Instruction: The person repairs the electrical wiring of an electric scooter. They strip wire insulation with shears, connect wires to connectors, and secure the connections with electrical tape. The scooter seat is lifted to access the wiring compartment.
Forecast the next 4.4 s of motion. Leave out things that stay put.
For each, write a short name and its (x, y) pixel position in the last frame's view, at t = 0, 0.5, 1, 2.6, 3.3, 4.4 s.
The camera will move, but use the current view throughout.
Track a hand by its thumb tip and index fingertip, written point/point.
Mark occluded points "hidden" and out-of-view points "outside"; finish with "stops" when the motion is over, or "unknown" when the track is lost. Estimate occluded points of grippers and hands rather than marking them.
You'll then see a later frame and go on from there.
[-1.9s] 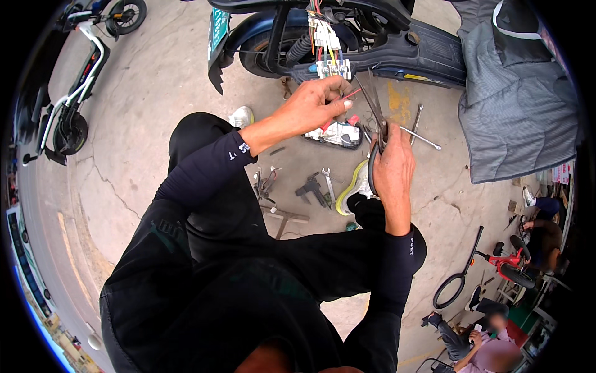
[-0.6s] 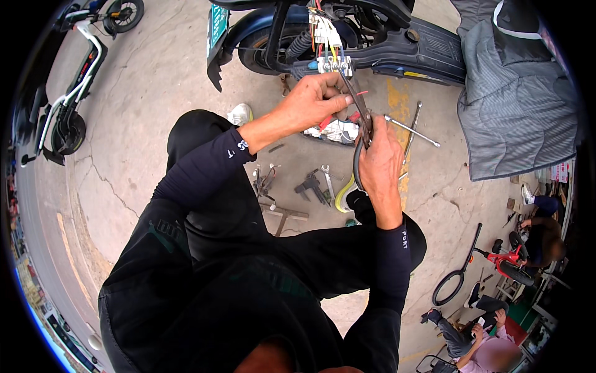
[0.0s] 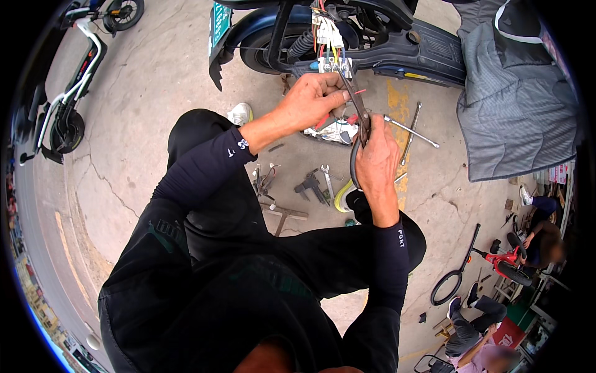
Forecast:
thin red wire: (355, 93) (357, 94) (357, 94) (352, 108) stops
left hand: (347, 96)/(352, 91) (350, 96)/(352, 95) (353, 94)/(357, 93) (347, 105)/(346, 102) (353, 100)/(355, 95) (348, 101)/(347, 101)

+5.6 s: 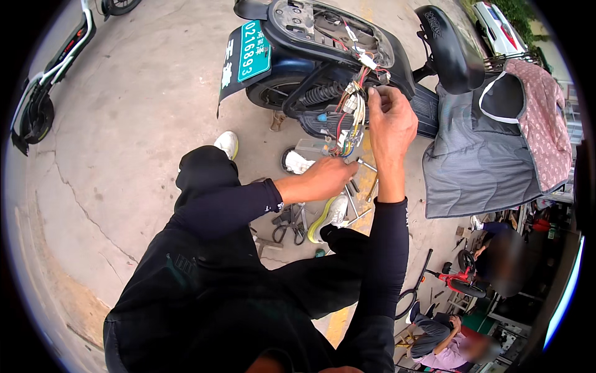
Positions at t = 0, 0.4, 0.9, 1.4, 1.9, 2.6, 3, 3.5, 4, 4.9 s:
thin red wire: (352, 161) (353, 162) (336, 158) (335, 157) (319, 148) (314, 142) stops
white connector with multicolored wires: hidden hidden (366, 79) (354, 77) (351, 76) (352, 76) (354, 78) (355, 76) (358, 80) (367, 94)
left hand: (345, 177)/(347, 172) (342, 180)/(348, 175) (319, 173)/(328, 166) (333, 171)/(335, 169) (321, 163)/(323, 157) (349, 76)/(343, 73) (343, 77)/(339, 71) (350, 81)/(351, 73) (363, 75)/(359, 66) (367, 81)/(364, 82)
right hand: (380, 105)/(384, 105) (365, 67)/(368, 81) (373, 66)/(375, 77) (356, 72)/(358, 74) (359, 72)/(362, 74) (357, 75)/(355, 78) (366, 78)/(363, 78) (358, 78)/(356, 75) (355, 83)/(354, 81) (370, 95)/(367, 89)

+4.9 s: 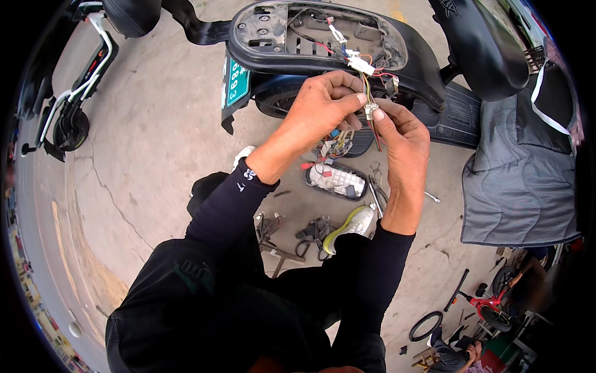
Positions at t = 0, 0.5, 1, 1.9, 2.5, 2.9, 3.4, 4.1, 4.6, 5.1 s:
left hand: (366, 95)/(366, 95) (358, 95)/(359, 93) (360, 94)/(362, 95) (361, 91)/(362, 97) (360, 92)/(361, 96) (361, 90)/(361, 95) (366, 111)/(363, 104) (364, 126)/(360, 103) (363, 124)/(357, 100) (363, 123)/(354, 105)
right hand: (375, 111)/(373, 103) (374, 109)/(369, 101) (376, 108)/(371, 103) (373, 110)/(368, 104) (374, 110)/(370, 104) (376, 121)/(368, 116) (371, 131)/(365, 125) (371, 129)/(361, 134) (369, 131)/(360, 135) (372, 133)/(363, 131)

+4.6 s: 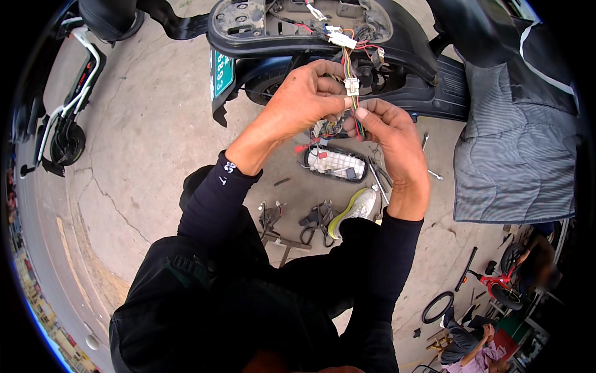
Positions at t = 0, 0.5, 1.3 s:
white connector with multicolored wires: (352, 87) (355, 81) (359, 72)
left hand: (352, 100)/(345, 77) (352, 98)/(341, 82) (348, 76)/(358, 71)
right hand: (359, 107)/(351, 112) (362, 108)/(353, 108) (370, 100)/(366, 96)

